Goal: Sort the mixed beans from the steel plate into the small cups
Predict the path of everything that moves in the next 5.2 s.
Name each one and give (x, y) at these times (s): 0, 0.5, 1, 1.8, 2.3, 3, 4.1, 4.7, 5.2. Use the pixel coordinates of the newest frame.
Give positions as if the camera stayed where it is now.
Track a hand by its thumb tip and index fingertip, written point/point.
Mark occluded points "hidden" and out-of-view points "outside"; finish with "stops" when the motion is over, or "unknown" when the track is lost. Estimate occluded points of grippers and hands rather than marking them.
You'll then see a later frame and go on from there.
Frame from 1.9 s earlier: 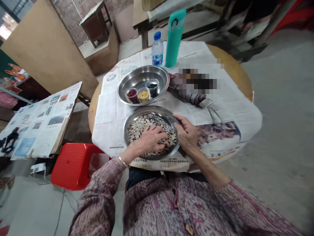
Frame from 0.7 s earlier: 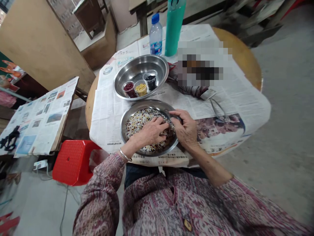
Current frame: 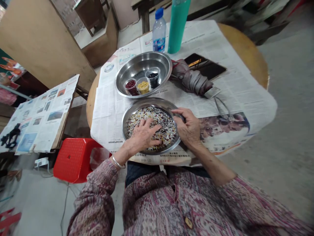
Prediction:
left hand: (158, 140)/(161, 128) (140, 121)/(140, 119) (147, 121)/(159, 120) (149, 117)/(147, 113) (169, 138)/(170, 132) (153, 130)/(158, 128) (128, 84)/(131, 86) (152, 138)/(152, 141) (144, 140)/(143, 133)

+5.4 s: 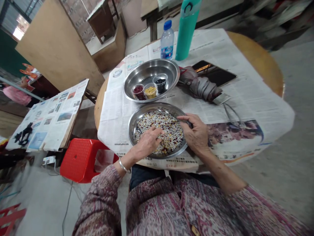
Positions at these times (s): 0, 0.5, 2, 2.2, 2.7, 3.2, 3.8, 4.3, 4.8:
left hand: (159, 138)/(164, 135) (169, 128)/(166, 117) (152, 142)/(156, 144) (158, 151)/(163, 151) (152, 131)/(150, 125) (169, 128)/(173, 127) (168, 143)/(173, 138) (173, 123)/(165, 112) (155, 138)/(158, 139)

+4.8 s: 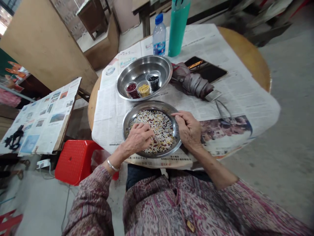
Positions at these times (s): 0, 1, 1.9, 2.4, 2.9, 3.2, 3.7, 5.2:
left hand: (149, 137)/(153, 138) (162, 145)/(157, 123) (170, 139)/(167, 119) (146, 137)/(144, 137) (142, 134)/(139, 143) (131, 133)/(135, 140) (130, 134)/(133, 140) (128, 132)/(132, 138)
right hand: (177, 116)/(171, 118) (177, 117)/(171, 118) (176, 117)/(171, 118) (175, 119)/(171, 118) (142, 126)/(141, 113) (139, 142)/(132, 133) (145, 133)/(141, 132) (141, 116)/(140, 116)

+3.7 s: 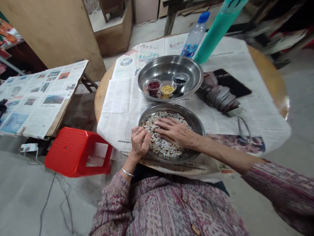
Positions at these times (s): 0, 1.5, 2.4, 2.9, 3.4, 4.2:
left hand: (149, 133)/(148, 140) (147, 130)/(148, 138) (146, 130)/(147, 134) stops
right hand: (160, 135)/(154, 133) (158, 115)/(154, 115) (170, 146)/(169, 150) (162, 122)/(158, 123) (158, 146)/(156, 147) (172, 149)/(173, 153)

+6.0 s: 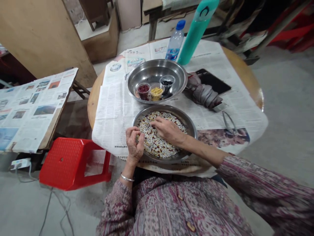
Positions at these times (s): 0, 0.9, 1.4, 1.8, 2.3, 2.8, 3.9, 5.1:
right hand: (156, 126)/(150, 126) (158, 121)/(155, 122) (152, 92)/(152, 92) (151, 92)/(153, 93) (151, 93)/(153, 92) (153, 87)/(153, 90) (140, 137)/(139, 134) (162, 127)/(156, 125)

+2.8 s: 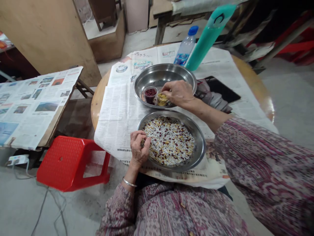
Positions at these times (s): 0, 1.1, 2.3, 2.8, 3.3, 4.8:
right hand: (161, 91)/(160, 93) (144, 141)/(143, 138) (168, 133)/(161, 129) (155, 147)/(149, 146) (171, 157)/(168, 158) (191, 140)/(187, 133)

